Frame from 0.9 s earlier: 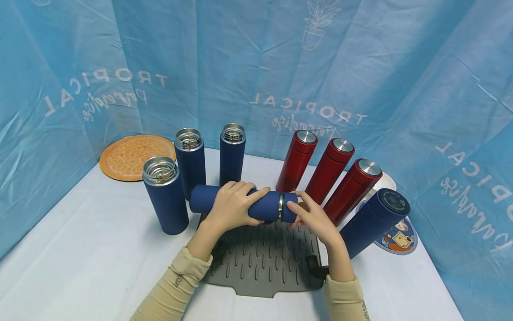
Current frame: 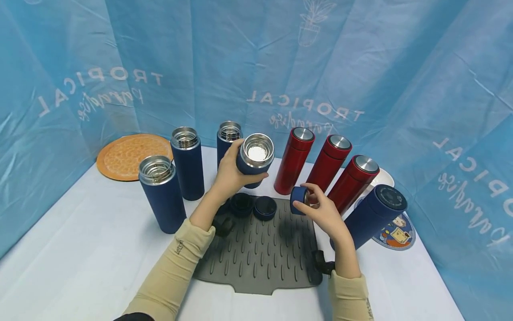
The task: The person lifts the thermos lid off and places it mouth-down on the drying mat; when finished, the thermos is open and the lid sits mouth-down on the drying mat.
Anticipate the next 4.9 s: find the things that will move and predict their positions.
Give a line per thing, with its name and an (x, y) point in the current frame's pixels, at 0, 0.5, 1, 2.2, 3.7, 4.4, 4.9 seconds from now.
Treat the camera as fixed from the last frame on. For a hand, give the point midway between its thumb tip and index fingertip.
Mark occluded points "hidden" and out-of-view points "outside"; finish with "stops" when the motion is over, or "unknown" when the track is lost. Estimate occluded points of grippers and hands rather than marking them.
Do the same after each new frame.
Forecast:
blue thermos body: (254, 161) (261, 174) (262, 166) (260, 160) stops
blue thermos lid: (300, 200) (300, 201) (298, 203) (291, 209) (289, 214) stops
glossy red thermos body: (292, 166) (292, 166) (292, 166) (292, 166) (292, 166) (293, 165) (291, 184)
red thermos lid with steel top: (302, 137) (302, 137) (302, 137) (302, 137) (302, 137) (301, 137) (282, 147)
left hand: (253, 158) (259, 167) (258, 156) (243, 183) (227, 194) stops
right hand: (292, 194) (292, 195) (289, 196) (281, 206) (294, 154) (287, 154) (281, 166)

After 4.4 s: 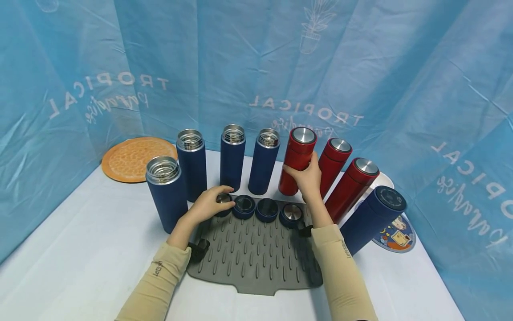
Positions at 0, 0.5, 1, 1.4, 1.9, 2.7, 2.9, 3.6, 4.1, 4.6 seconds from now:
glossy red thermos body: (295, 167) (293, 184) (292, 205) (287, 209) (283, 208) (290, 206) stops
red thermos lid with steel top: (302, 139) (285, 149) (253, 185) (244, 195) (239, 198) stops
left hand: (230, 196) (229, 195) (231, 182) (243, 185) (237, 185) (239, 196) (238, 193) (238, 193) (240, 196) (238, 185)
right hand: (289, 157) (283, 167) (265, 193) (257, 202) (253, 203) (260, 201) stops

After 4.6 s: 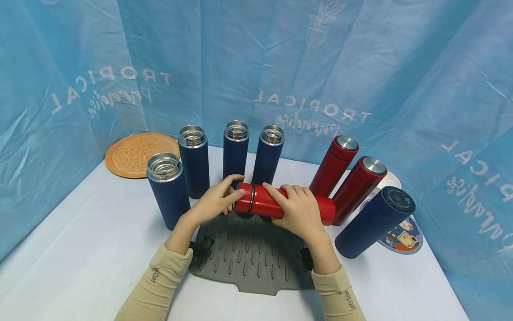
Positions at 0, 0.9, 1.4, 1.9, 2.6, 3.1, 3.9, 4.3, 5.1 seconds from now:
glossy red thermos body: (293, 205) (296, 202) (292, 202) (299, 194) (312, 182) (309, 163) (298, 165) stops
red thermos lid with steel top: (244, 198) (243, 191) (240, 191) (221, 220) (220, 232) stops
left hand: (241, 183) (240, 186) (233, 182) (222, 216) (221, 231) stops
right hand: (263, 201) (266, 195) (264, 194) (278, 184) (300, 174) (301, 156) (291, 157) (297, 155) (328, 163)

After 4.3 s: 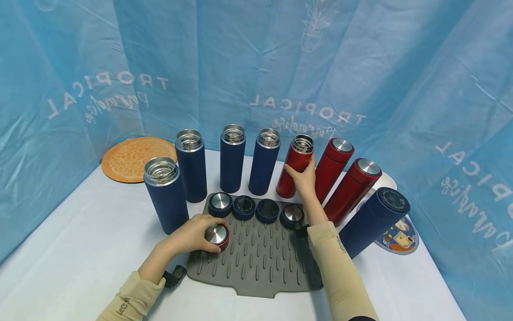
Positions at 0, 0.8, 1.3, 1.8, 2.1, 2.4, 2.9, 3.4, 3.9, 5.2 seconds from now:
matte red thermos body: (328, 174) (328, 174) (324, 172) (320, 170) (311, 177) (299, 201) (292, 204) (291, 201) (289, 200) (294, 199)
red thermos lid with steel top: (341, 149) (341, 149) (334, 149) (335, 145) (309, 154) (250, 193) (243, 205) (241, 202) (238, 203) (242, 201)
left hand: (219, 236) (218, 235) (219, 236) (220, 233) (224, 221) (234, 198) (238, 205) (237, 202) (234, 199) (240, 198)
right hand: (293, 158) (324, 165) (322, 164) (319, 159) (302, 169) (269, 194) (260, 204) (259, 203) (258, 202) (262, 201)

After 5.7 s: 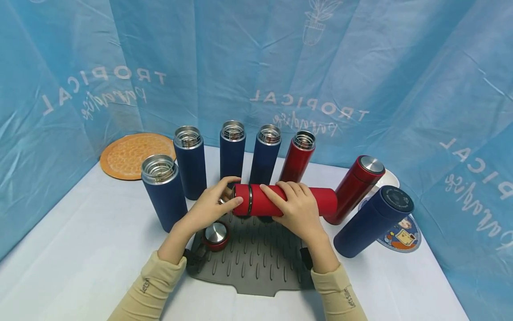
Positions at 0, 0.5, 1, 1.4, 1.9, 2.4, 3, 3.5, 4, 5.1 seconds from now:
matte red thermos body: (294, 201) (295, 199) (304, 186) (310, 180) (322, 175) (322, 165) (322, 169) (323, 168) (318, 171) (318, 171)
red thermos lid with steel top: (240, 200) (242, 197) (242, 215) (248, 235) stops
glossy red thermos body: (350, 192) (350, 192) (350, 192) (350, 192) (350, 192) (350, 192) (350, 192) (350, 192) (350, 192) (334, 183)
red thermos lid with steel top: (370, 168) (370, 168) (370, 168) (370, 168) (370, 168) (370, 168) (370, 168) (370, 168) (370, 168) (339, 157)
left hand: (238, 190) (237, 196) (241, 213) (247, 235) stops
right hand: (262, 200) (264, 197) (291, 177) (303, 173) (314, 168) (317, 158) (321, 160) (324, 158) (346, 164) (328, 167)

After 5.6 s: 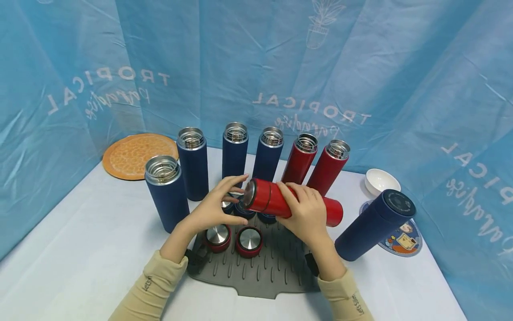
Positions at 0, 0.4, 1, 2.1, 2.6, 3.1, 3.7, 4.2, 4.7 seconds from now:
red thermos lid with steel top: (256, 195) (248, 205) stops
right hand: (272, 196) (262, 204) (264, 202) stops

